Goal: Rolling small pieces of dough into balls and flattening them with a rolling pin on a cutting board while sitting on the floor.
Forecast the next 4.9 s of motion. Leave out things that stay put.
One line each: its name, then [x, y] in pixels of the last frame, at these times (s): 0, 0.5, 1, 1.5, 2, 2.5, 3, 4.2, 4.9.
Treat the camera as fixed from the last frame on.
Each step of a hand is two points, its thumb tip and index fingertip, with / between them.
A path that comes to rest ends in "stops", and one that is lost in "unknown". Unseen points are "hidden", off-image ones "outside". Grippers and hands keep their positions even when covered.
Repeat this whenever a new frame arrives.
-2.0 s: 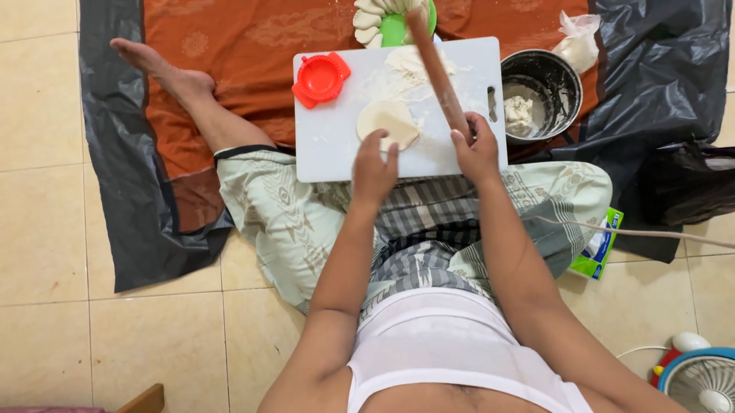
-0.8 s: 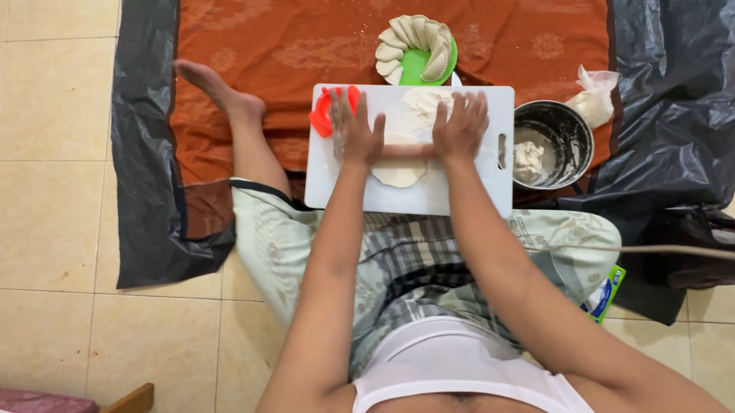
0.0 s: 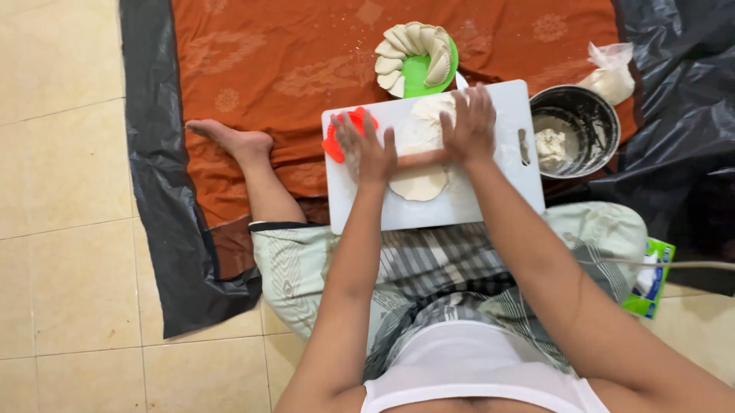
wooden rolling pin: [418, 159] [437, 158] [457, 106] stops
red dumpling mold: [342, 133] [342, 133] [342, 133] [342, 133] [348, 129] [411, 170] [454, 161] [440, 170] [437, 171]
dough wrapper: [418, 176] [418, 176] [416, 163] [430, 171] [473, 170] [490, 183] [427, 174] [439, 167] [435, 168]
left hand: [395, 129]/[367, 111] [361, 179]/[353, 163] [410, 158]/[386, 138] [421, 159]/[417, 159] [341, 138]/[324, 134] [390, 173]/[384, 171] [408, 172]/[420, 154] [418, 173]/[408, 167] [407, 172]/[398, 169]
right hand: [440, 111]/[453, 93] [472, 163]/[474, 153] [480, 126]/[489, 103] [473, 176]/[447, 176] [527, 156]/[481, 145] [537, 162]/[491, 153] [463, 169]/[462, 145] [462, 167]/[474, 149] [433, 198]/[434, 171]

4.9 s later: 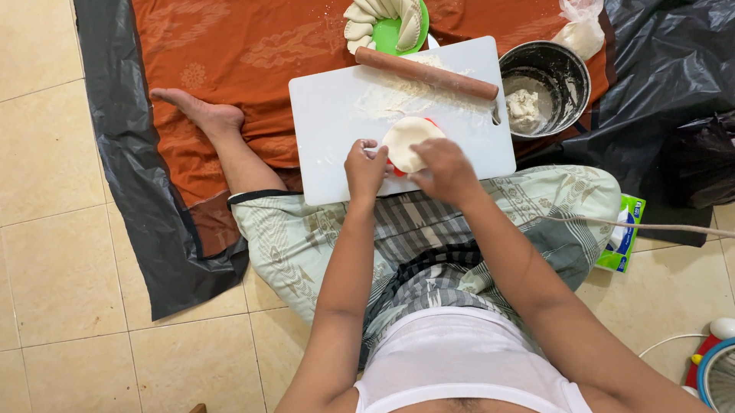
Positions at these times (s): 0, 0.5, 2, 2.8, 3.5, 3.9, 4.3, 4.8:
dough wrapper: [411, 143] [412, 145] [418, 158] [419, 161] [419, 154] [418, 151] [418, 148] [416, 143]
left hand: [383, 149]/[376, 146] [409, 152]/[390, 155] [411, 148]/[403, 141] [420, 152]/[410, 145] [412, 146]/[401, 141] [409, 148]/[397, 138] [411, 152]/[392, 130] [414, 157]/[378, 124]
right hand: [412, 175]/[411, 147] [416, 171]/[414, 164] [424, 148]/[430, 126] [425, 149]/[433, 124] [433, 146]/[437, 122] [430, 152]/[438, 113] [434, 158]/[440, 109] [427, 153]/[442, 108]

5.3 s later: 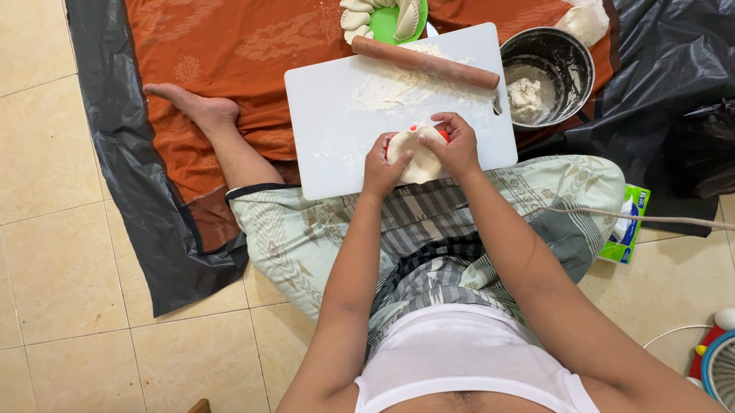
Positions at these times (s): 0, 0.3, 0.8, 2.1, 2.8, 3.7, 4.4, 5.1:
red dumpling mold: [418, 147] [409, 143] [402, 141] [416, 168] [396, 134] [400, 126] [416, 111] [426, 114]
dough wrapper: [416, 155] [410, 148] [399, 127] hidden hidden hidden [391, 115] [331, 6]
dough trimmings: hidden hidden hidden hidden [434, 129] hidden hidden [459, 114]
left hand: [413, 152]/[403, 134] [396, 140]/[383, 126] [410, 155]/[399, 129] [420, 171]/[412, 154] [392, 128]/[387, 117] [394, 116]/[383, 99] [395, 106]/[384, 94] outside
right hand: [422, 139]/[434, 117] [429, 137]/[434, 114] [422, 132]/[426, 112] [419, 149]/[416, 144] [441, 134]/[442, 118] [421, 127]/[424, 127] [429, 123]/[432, 125] [442, 137]/[447, 138]

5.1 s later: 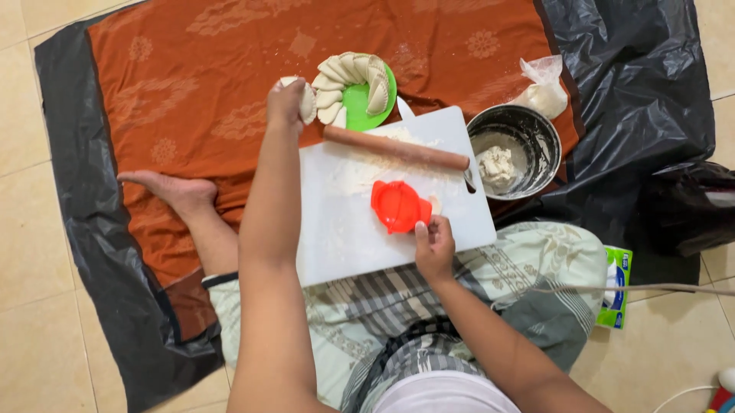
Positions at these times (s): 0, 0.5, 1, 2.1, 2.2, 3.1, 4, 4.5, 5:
red dumpling mold: [400, 206] [397, 200] [394, 195] [339, 219] [316, 199] [311, 188] stops
dough wrapper: [301, 100] [370, 98] [371, 102] hidden hidden hidden hidden hidden hidden
dough trimmings: [434, 204] [434, 204] [434, 204] [390, 214] [398, 213] [429, 205] [419, 201] hidden hidden
left hand: [301, 79]/[293, 77] [365, 109]/[367, 99] [369, 109]/[378, 110] [327, 202]/[319, 192] [304, 188]/[292, 184] [442, 212]/[423, 192] [416, 208]/[427, 197] [418, 208]/[428, 200] [419, 208]/[428, 204]
right hand: [418, 223]/[423, 223] [415, 235]/[419, 229] [411, 233]/[416, 226] [403, 215]/[405, 205] [418, 214]/[422, 204] [490, 173]/[498, 147] [523, 152]/[521, 136] [491, 176]/[508, 147] [499, 172]/[510, 147]

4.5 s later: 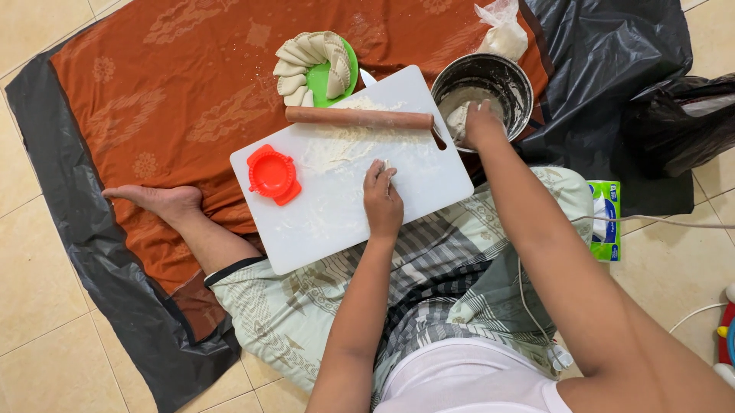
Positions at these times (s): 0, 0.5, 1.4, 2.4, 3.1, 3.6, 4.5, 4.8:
large dough lump: [459, 120] [464, 115] [477, 135] [482, 121] [466, 132] [464, 125] [463, 128] [466, 121]
black metal pot: [482, 101] [485, 98] [489, 123] [491, 123] [482, 128] stops
right hand: [465, 138]/[477, 105] [471, 132]/[479, 105] [484, 127]/[486, 127] [478, 119]/[493, 106] [470, 144]/[479, 109] [467, 121]/[471, 109] [474, 119]/[468, 112] [469, 133]/[473, 96]

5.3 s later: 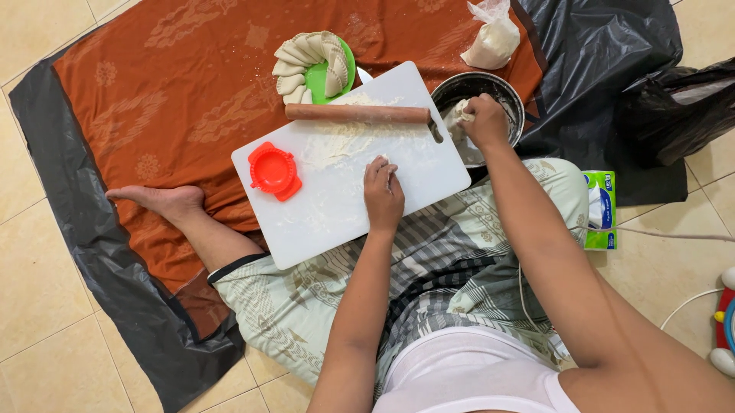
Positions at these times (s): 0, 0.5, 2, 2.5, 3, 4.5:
large dough lump: [458, 117] [460, 113] [454, 135] stops
small dough piece: hidden hidden [470, 110] [366, 175] [355, 172] [349, 198]
left hand: [393, 173]/[397, 168] [394, 172]/[397, 168] [380, 171]/[379, 160] [332, 184]/[327, 177] [322, 187]/[326, 170] [333, 192]/[336, 183]
right hand: [460, 124]/[467, 114] [460, 113]/[468, 100] [465, 117]/[475, 93] [364, 183]/[361, 159] [353, 181]/[356, 165] [347, 199]/[348, 185]

